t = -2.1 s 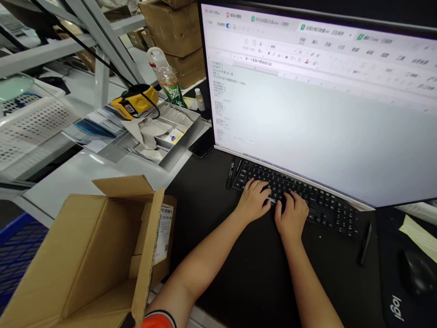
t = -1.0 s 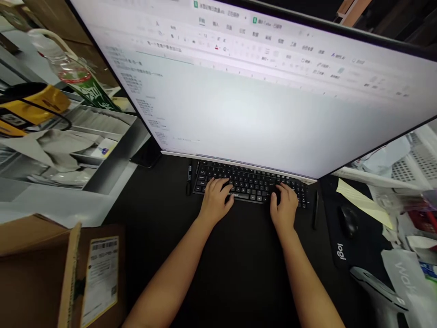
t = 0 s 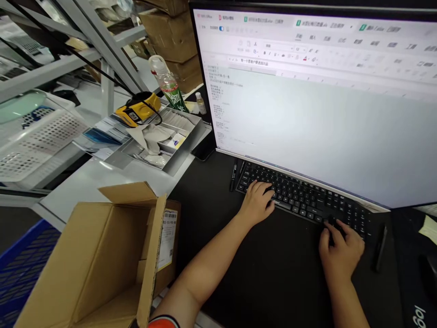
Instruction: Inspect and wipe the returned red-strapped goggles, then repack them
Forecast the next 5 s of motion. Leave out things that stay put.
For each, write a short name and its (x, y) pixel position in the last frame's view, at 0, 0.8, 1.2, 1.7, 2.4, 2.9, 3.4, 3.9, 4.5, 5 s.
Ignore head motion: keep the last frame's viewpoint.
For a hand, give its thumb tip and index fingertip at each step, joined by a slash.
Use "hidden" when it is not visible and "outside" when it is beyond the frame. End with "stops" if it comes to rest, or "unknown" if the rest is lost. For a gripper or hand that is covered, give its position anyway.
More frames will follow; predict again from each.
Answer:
left hand: (273, 200)/(276, 193) (273, 200)/(277, 193) (262, 190)/(264, 182) (258, 191)/(266, 185) (264, 193)/(267, 185) stops
right hand: (326, 229)/(327, 223) (307, 218)/(308, 209) (284, 203)/(289, 192) (275, 195)/(275, 186) (281, 199)/(284, 191) (347, 234)/(350, 227) (340, 235)/(341, 228) (340, 235)/(343, 230) (303, 213)/(301, 205) (291, 205)/(292, 197)

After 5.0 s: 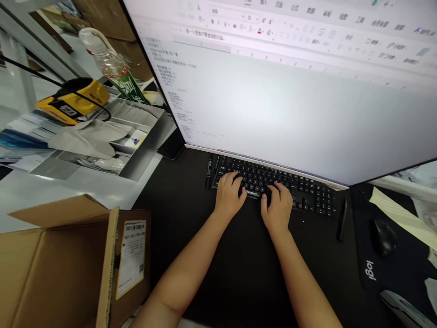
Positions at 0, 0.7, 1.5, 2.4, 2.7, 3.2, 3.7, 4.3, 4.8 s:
left hand: (240, 186)/(243, 178) (241, 187)/(243, 178) (246, 191)/(250, 182) (247, 192)/(250, 183) (247, 193)/(250, 183) (248, 193)/(250, 183) (247, 192)/(250, 183) (246, 190)/(249, 183) (240, 186)/(243, 180)
right hand: (266, 195)/(266, 186) (251, 189)/(256, 178) (252, 189)/(256, 179) (253, 190)/(256, 180) (253, 190)/(256, 179) (254, 190)/(256, 180) (254, 190)/(255, 182) (254, 191)/(254, 184) (256, 192)/(253, 187)

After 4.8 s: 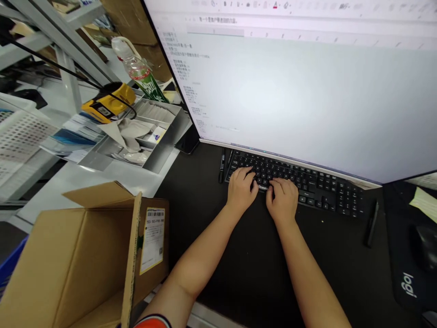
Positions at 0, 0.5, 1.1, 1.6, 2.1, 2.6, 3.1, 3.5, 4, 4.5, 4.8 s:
left hand: (254, 180)/(257, 174) (238, 177)/(249, 171) (236, 177)/(246, 177) (246, 178)/(253, 173) (240, 176)/(251, 179) (240, 178)/(249, 180) (238, 175)/(243, 162) (240, 178)/(250, 181) (243, 178)/(253, 178) (246, 180)/(253, 177) (247, 180)/(252, 173)
right hand: (271, 187)/(268, 182) (269, 188)/(265, 184) (271, 188)/(267, 184) (266, 188)/(264, 182) (271, 186)/(269, 182) (273, 187)/(270, 183) (273, 187)/(271, 184) (273, 186)/(271, 184) (271, 186)/(270, 179) (271, 186)/(277, 173) (272, 187)/(278, 174)

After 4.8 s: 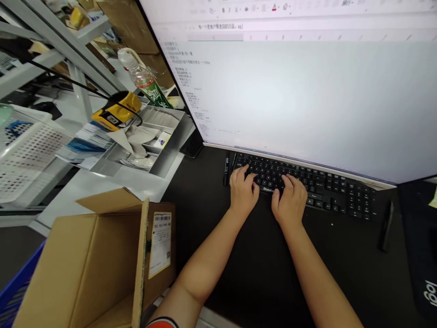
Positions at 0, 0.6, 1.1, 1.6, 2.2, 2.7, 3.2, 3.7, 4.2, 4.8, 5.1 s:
left hand: (252, 183)/(257, 175) (255, 182)/(257, 175) (266, 188)/(271, 176) (251, 179)/(253, 172) (262, 186)/(266, 177) (262, 187)/(266, 177) (262, 186)/(266, 177) (249, 180)/(257, 175) (249, 180)/(260, 176) (257, 182)/(264, 183) (254, 183)/(262, 180)
right hand: (277, 189)/(283, 175) (277, 188)/(285, 177) (286, 188)/(283, 183) (294, 189)/(295, 179) (273, 192)/(270, 184) (275, 189)/(273, 184) (276, 189)/(279, 177) (278, 190)/(275, 183) (272, 190)/(270, 181) (277, 189)/(275, 183) (278, 190)/(283, 177)

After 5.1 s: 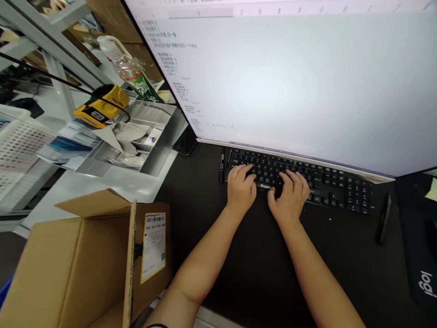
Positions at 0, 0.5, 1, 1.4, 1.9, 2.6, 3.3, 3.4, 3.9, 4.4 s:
left hand: (251, 180)/(258, 177) (251, 181)/(260, 178) (251, 181)/(260, 178) (252, 180)/(260, 178) (249, 178)/(256, 176) (243, 175)/(249, 168) (249, 178)/(258, 174) (247, 178)/(256, 174) (250, 180)/(260, 180) (249, 181)/(258, 178)
right hand: (275, 186)/(280, 173) (296, 185)/(297, 175) (306, 181)/(319, 171) (301, 182)/(307, 171) (273, 188)/(270, 182) (285, 185)/(287, 176) (270, 188)/(268, 181) (269, 188)/(267, 181) (272, 187)/(270, 180) (291, 183)/(297, 172)

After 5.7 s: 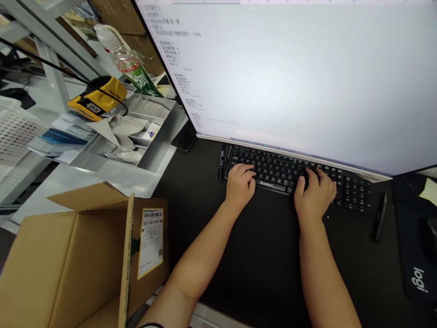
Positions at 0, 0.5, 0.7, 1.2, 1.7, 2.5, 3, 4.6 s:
open brown cardboard box: (82, 260) (82, 260) (82, 260) (82, 260) (82, 260) (82, 260) (82, 260) outside
left hand: (250, 177)/(258, 176) (263, 177)/(252, 157) (268, 179)/(257, 157) (261, 175)/(254, 161) (261, 179)/(263, 169) (263, 180)/(263, 170) (262, 180)/(263, 170) outside/(92, 299)
right hand: (301, 178)/(306, 168) (301, 178)/(306, 168) (301, 178)/(307, 168) (301, 183)/(296, 176) (294, 182)/(294, 170) (282, 183)/(288, 171) (279, 182)/(291, 170) outside

